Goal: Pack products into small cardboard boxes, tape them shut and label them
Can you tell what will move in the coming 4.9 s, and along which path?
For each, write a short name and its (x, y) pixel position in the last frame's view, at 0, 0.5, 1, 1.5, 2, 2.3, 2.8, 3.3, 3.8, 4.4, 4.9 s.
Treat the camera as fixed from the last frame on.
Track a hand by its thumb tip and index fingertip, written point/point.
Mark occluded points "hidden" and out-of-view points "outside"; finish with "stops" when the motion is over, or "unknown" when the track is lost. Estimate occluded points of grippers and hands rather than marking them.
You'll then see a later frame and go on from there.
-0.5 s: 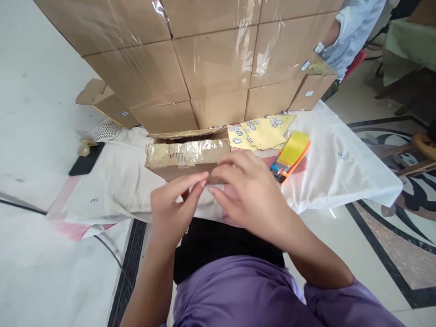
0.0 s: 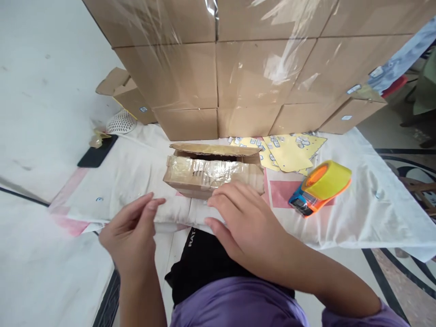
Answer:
small taped cardboard box: (214, 173) (214, 173) (218, 172) (219, 173) (218, 173) (213, 175) (213, 177) (199, 174) (211, 179) (216, 177) (218, 175)
strip of clear tape: (185, 207) (206, 225) (198, 167) (192, 162) (190, 168) (186, 174) (189, 175) (196, 182) (201, 169) (194, 162) (196, 163)
left hand: (156, 202)/(151, 195) (197, 218)/(179, 182) (192, 166)/(188, 147) (188, 174)/(183, 152) (184, 173)/(178, 166) (179, 182)/(175, 175) (178, 187)/(173, 182) (187, 184)/(185, 182) (176, 175)/(185, 159) (183, 182)/(197, 165) (182, 182)/(203, 174)
right hand: (207, 217)/(207, 210) (213, 231)/(218, 238) (201, 169)/(202, 179) (195, 169)/(201, 170) (196, 170)/(201, 177) (185, 170)/(201, 175) (190, 170)/(204, 179) (206, 179)/(215, 193) (200, 167)/(215, 174) (201, 167)/(211, 170) (202, 165)/(212, 169)

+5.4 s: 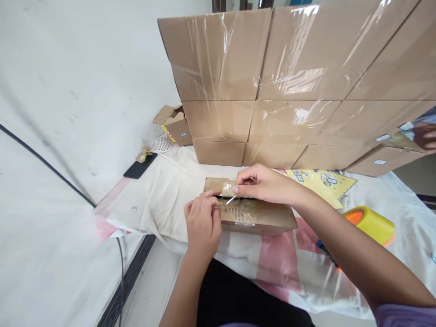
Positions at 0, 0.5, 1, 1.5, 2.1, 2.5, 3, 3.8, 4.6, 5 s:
small taped cardboard box: (248, 206) (249, 206) (246, 207) (247, 210) (251, 208) (240, 208) (235, 211) (235, 210) (242, 217) (242, 217)
left hand: (212, 207)/(219, 209) (214, 209)/(230, 204) (217, 209)/(231, 211) (216, 210)/(228, 215) (212, 212)/(220, 206) (197, 202)/(196, 183) (192, 203)/(201, 194) (193, 202)/(200, 198) (184, 191)/(189, 184) (275, 178)/(275, 177)
right hand: (230, 192)/(239, 197) (231, 190)/(239, 198) (231, 195)/(239, 199) (230, 197)/(236, 183) (340, 166)/(345, 170) (354, 181)/(370, 202) (286, 193)/(276, 191) (288, 185)/(276, 181) (283, 175)/(274, 172) (288, 180)/(275, 168)

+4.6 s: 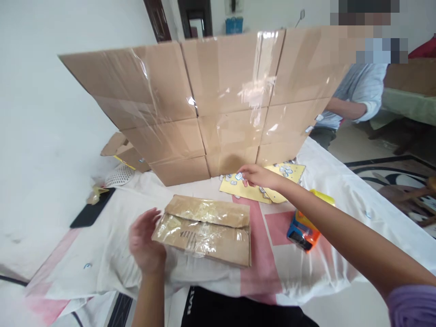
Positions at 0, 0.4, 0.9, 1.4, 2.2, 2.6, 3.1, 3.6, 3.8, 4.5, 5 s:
small taped cardboard box: (204, 230) (204, 230) (204, 230) (204, 230) (213, 231) (204, 231) (202, 234) (201, 237) stops
small white label sticker: (240, 176) (229, 184) (230, 194) (207, 175) (254, 206) (247, 239) (246, 242) (246, 242) (245, 242) (244, 241) (242, 244)
scrap of yellow label backing: (243, 180) (234, 187) (237, 191) (251, 178) hidden hidden hidden hidden hidden hidden hidden
left hand: (140, 226)/(149, 215) (222, 189)/(224, 187) (218, 194)/(219, 200) (204, 182)/(204, 189) (212, 203)/(212, 193) (200, 197)/(201, 196) stops
right hand: (244, 177)/(238, 176) (235, 188)/(225, 177) (241, 199)/(230, 187) (255, 175)/(252, 176) (262, 208)/(258, 213) (255, 241)/(247, 246) (252, 242)/(243, 240) (250, 243)/(245, 241) (248, 248)/(242, 240) (248, 249)/(242, 237) (245, 287)/(238, 251)

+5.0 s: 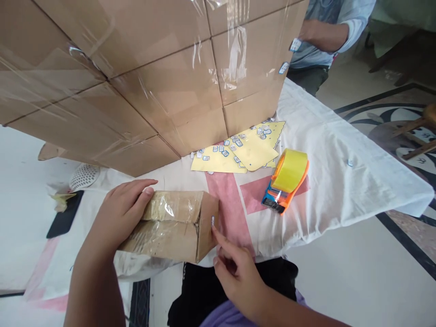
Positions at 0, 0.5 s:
right hand: (214, 262)/(209, 229) (232, 241)/(226, 234)

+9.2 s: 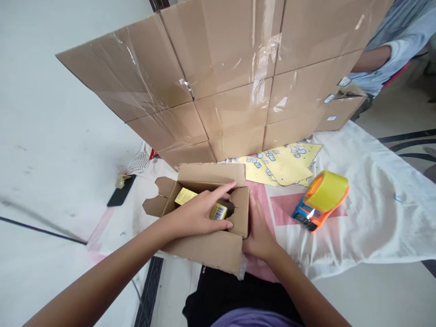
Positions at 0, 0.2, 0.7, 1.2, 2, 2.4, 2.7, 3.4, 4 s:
orange and blue tape dispenser with yellow roll: (321, 200) (321, 200) (321, 200) (321, 200) (321, 200) (321, 200) (321, 200) (321, 200) (316, 212)
small cardboard box with notched flaps: (206, 213) (208, 211) (212, 206) (209, 201) (216, 212) (214, 209) (214, 211) (214, 211) (210, 232)
yellow product carton: (202, 204) (210, 199) (205, 204) (205, 204) hidden hidden hidden hidden hidden
left hand: (231, 224)/(234, 182) (209, 208)/(212, 179) (161, 227)/(170, 205) (171, 213)/(177, 198) (172, 215)/(170, 199) (192, 225)/(194, 202) (215, 228)/(208, 205) (222, 219)/(208, 204) (231, 245)/(228, 230)

